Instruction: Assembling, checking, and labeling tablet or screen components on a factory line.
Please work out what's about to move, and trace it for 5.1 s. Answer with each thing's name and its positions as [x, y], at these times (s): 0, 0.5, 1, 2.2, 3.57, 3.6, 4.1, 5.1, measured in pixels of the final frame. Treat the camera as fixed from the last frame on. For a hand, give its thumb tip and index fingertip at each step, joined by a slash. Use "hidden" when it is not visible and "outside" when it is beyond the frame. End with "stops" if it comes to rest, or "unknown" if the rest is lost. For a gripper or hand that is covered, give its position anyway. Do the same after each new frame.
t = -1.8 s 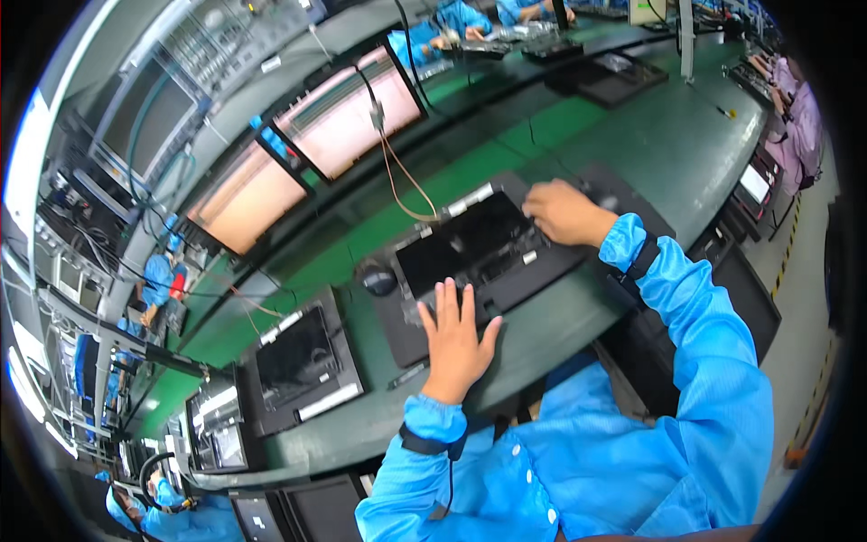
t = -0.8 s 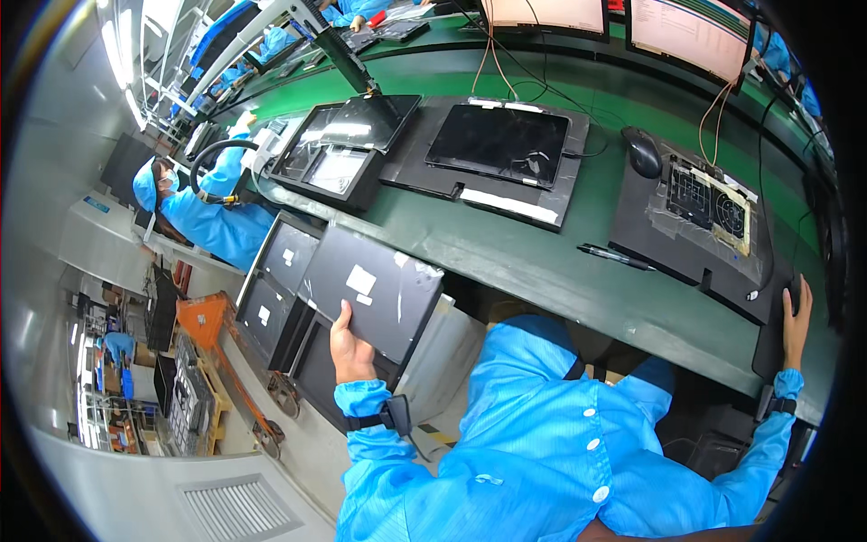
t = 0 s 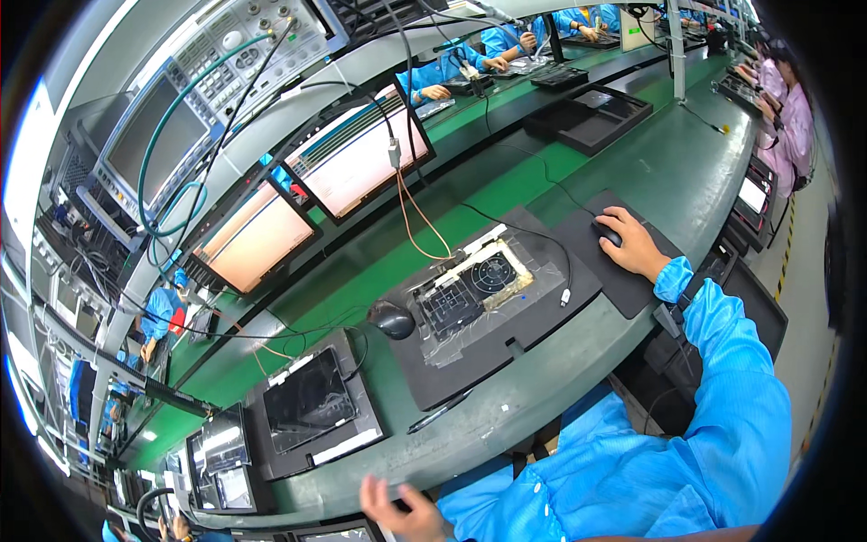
film-wrapped black tablet: hidden hidden hidden hidden [620, 185] [610, 204] [422, 424] [378, 428]
black two-slot foam tray: [589, 117] [589, 117] [589, 117] [570, 123] hidden hidden [675, 207] [675, 207]
black cable with white plug: [565, 297] [565, 297] [565, 297] [565, 297] [565, 297] [565, 297] [560, 307] [456, 418]
left hand: [402, 488]/[381, 481] [482, 433]/[474, 417] [477, 439]/[470, 425] [472, 436]/[466, 425] [526, 396]/[490, 351] [515, 390]/[500, 345] [405, 451]/[413, 435] [364, 464]/[368, 448]
right hand: [606, 242]/[601, 220] [604, 243]/[601, 220] [610, 245]/[608, 215] [605, 152]/[601, 138] [670, 162]/[667, 173] [656, 182]/[651, 194] [571, 311]/[564, 302] [472, 425]/[463, 410]

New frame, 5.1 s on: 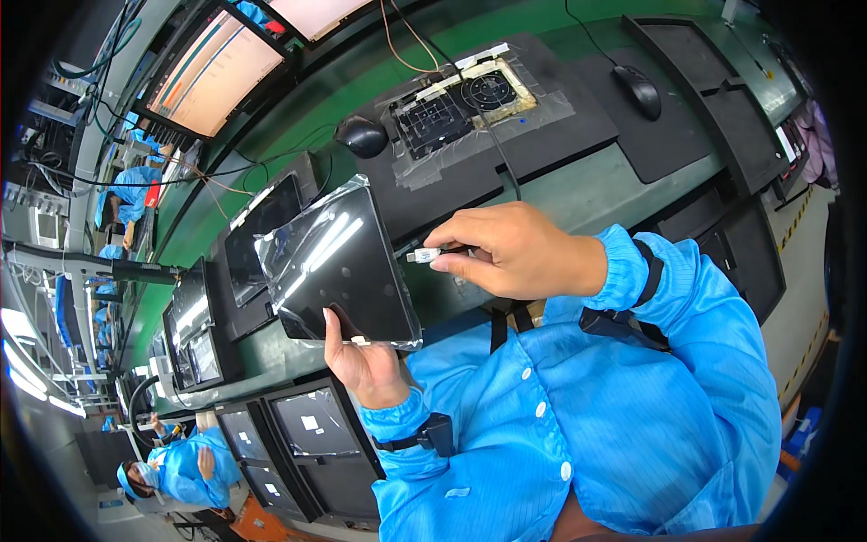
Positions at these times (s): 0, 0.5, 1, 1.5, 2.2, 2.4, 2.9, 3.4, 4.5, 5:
film-wrapped black tablet: [257, 237] [257, 237] [257, 237] [257, 237] [257, 237] [257, 237] [257, 237] [257, 237] [243, 451] [372, 490]
film-wrapped black tablet: [339, 268] [364, 323] [419, 340] [428, 339] [479, 231] [485, 143] [482, 120] [476, 107] stops
black cable with white plug: [424, 255] [462, 245] [459, 284] [464, 295] [553, 148] [579, 84] [552, 77] stops
black wired mouse: [362, 135] [362, 135] [362, 135] [362, 135] [362, 135] [362, 135] [362, 135] [362, 135] hidden [373, 117]
left hand: [321, 314]/[326, 294] [361, 378]/[353, 366] [395, 388]/[383, 378] [406, 386]/[398, 371] [433, 244]/[424, 209] [396, 154]/[363, 130] [465, 192]/[413, 140] [414, 219]/[380, 179] [247, 473]/[244, 458] [365, 507]/[368, 498]
right hand: [445, 267]/[434, 245] [495, 235]/[473, 227] [498, 272]/[471, 275] [495, 286]/[474, 284] [559, 209]/[539, 187] [578, 113]/[563, 115] [559, 115]/[566, 95] [544, 132]/[530, 92] [339, 166]/[334, 137] [377, 121]/[359, 103]

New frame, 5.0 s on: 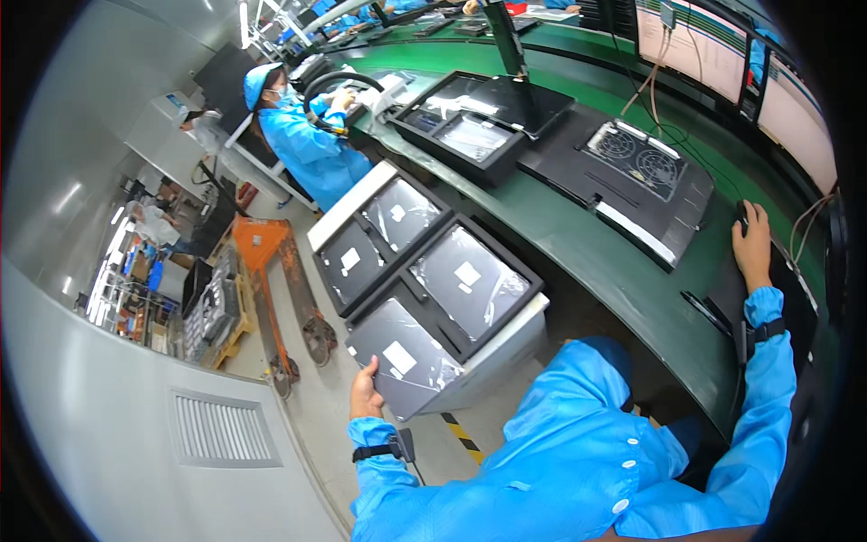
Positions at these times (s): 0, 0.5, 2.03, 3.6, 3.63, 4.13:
film-wrapped black tablet: [402, 358] [412, 334] hidden [394, 335] stops
film-wrapped black tablet: hidden hidden hidden [719, 450] [715, 419] [555, 242]
left hand: [373, 355]/[382, 354] [386, 335]/[378, 331] [614, 274]/[621, 236] [649, 451]/[691, 413] [649, 445]/[684, 412] [544, 275]/[559, 251]
right hand: [741, 223]/[747, 200] [750, 229]/[756, 208] [721, 270]/[731, 247] [759, 467]/[765, 460] [762, 424]/[766, 416] [693, 244]/[701, 233]

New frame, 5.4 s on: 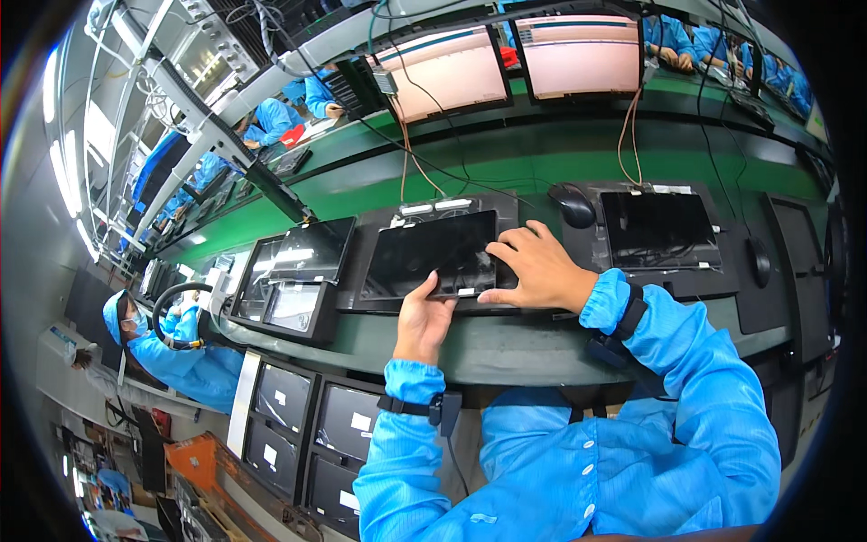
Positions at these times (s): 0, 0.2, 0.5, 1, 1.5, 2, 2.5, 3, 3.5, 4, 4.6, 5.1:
film-wrapped black tablet: [431, 256] [436, 247] [450, 245] [425, 238] [445, 240] stops
black two-slot foam tray: [799, 278] [799, 278] [799, 278] [799, 278] [812, 343] [772, 445] [771, 424] [785, 426] hidden hidden hidden hidden
black pen: [574, 312] [574, 312] [574, 312] [574, 312] [574, 312] [574, 312] [574, 312] [574, 312] [574, 312] [574, 312] [590, 313] [392, 409]
left hand: [431, 273]/[438, 265] [438, 257]/[452, 260] [427, 288]/[392, 256] [405, 276]/[371, 251] [582, 331]/[584, 310] [559, 332]/[558, 319] [587, 350]/[587, 337] [587, 347]/[585, 334] [600, 338]/[598, 325] [605, 340]/[601, 327] [381, 478]/[366, 476] [365, 528]/[349, 527]
right hand: [486, 297]/[494, 249] [492, 282]/[501, 238] [495, 287]/[505, 244] [727, 299]/[746, 263] [754, 410]/[765, 409] [712, 423]/[722, 423] [728, 419]/[738, 417] [627, 361]/[636, 356] [624, 333]/[630, 331] [630, 333]/[630, 328] [619, 314]/[612, 303] [379, 423]/[382, 424]

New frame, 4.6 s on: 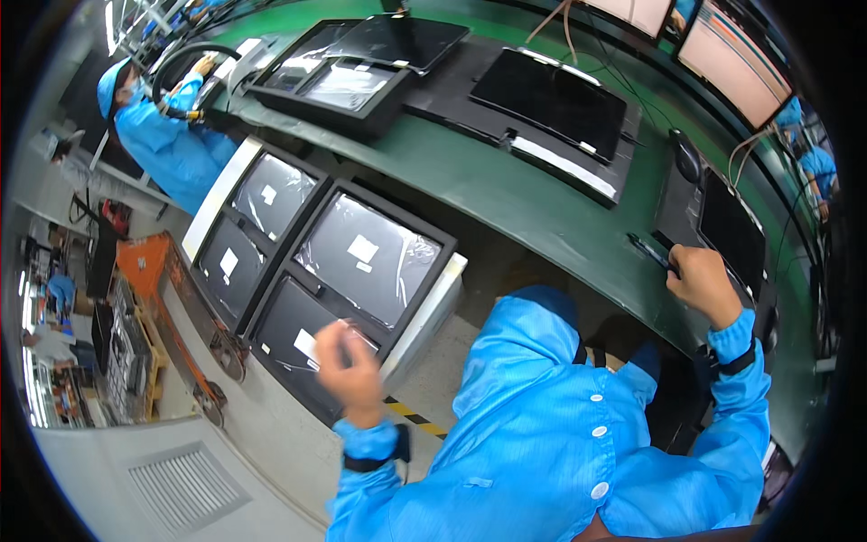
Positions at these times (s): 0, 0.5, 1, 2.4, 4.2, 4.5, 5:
film-wrapped black tablet: [367, 255] [367, 255] [367, 255] [336, 267] hidden [277, 197] [277, 197]
film-wrapped black tablet: [301, 341] [301, 341] [301, 341] [273, 356] hidden hidden [216, 286]
black two-slot foam tray: hidden hidden hidden hidden [720, 226] [424, 308] [330, 316]
black two-slot foam tray: [339, 301] [339, 301] [339, 301] [309, 312] hidden [291, 225] [291, 225]
black pen: [653, 253] [396, 256] [393, 267] [453, 250] hidden [641, 343] [633, 347]
left hand: [359, 337]/[343, 329] [304, 392]/[285, 386] [309, 396]/[292, 391] [262, 397]/[240, 385] [483, 280]/[501, 234] [397, 409]/[401, 358] [344, 331]/[365, 320]
right hand: [670, 272]/[671, 259] [376, 266]/[377, 269] [367, 279]/[370, 278] [429, 255]/[433, 232] [688, 361]/[691, 358] [610, 322]/[628, 312] [615, 338]/[621, 322]

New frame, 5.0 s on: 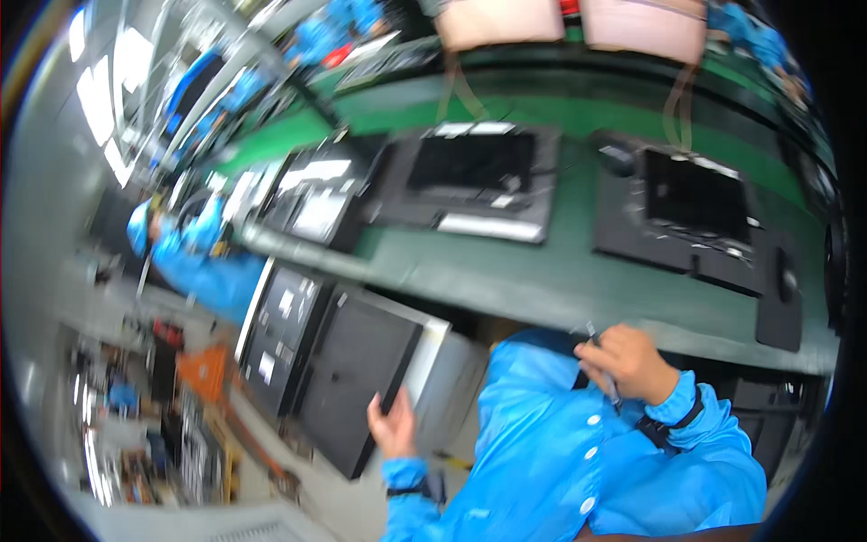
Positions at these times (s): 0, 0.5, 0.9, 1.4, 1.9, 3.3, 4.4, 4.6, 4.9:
film-wrapped black tablet: [696, 201] [696, 201] [696, 201] [696, 201] [696, 201] [714, 220] [364, 327] [351, 342] hidden
black two-slot foam tray: [355, 379] [370, 341] [370, 341] [370, 341] [370, 341] [370, 341] [370, 341] [370, 341] hidden
black foam tray with tablets: hidden hidden hidden hidden [811, 185] [816, 319] stops
black pen: [604, 369] [629, 289] stops
black cable with white plug: hidden [758, 233] [758, 233] [758, 233] [758, 233] [755, 237] [746, 279] [744, 286] [744, 286]
left hand: [375, 391]/[393, 380] [578, 339]/[581, 308] [609, 301]/[615, 255] [607, 310]/[604, 261] [606, 313]/[609, 266] [695, 271]/[702, 212] [345, 345]/[348, 340] [333, 358]/[315, 360] [396, 287]/[377, 277]
right hand: [593, 362]/[590, 347] [622, 319]/[630, 292] [676, 329]/[689, 327] [796, 222]/[803, 214] [803, 210]/[807, 206] [749, 242]/[750, 237] [792, 284]/[799, 267] [771, 279]/[779, 261] [785, 280]/[799, 262]

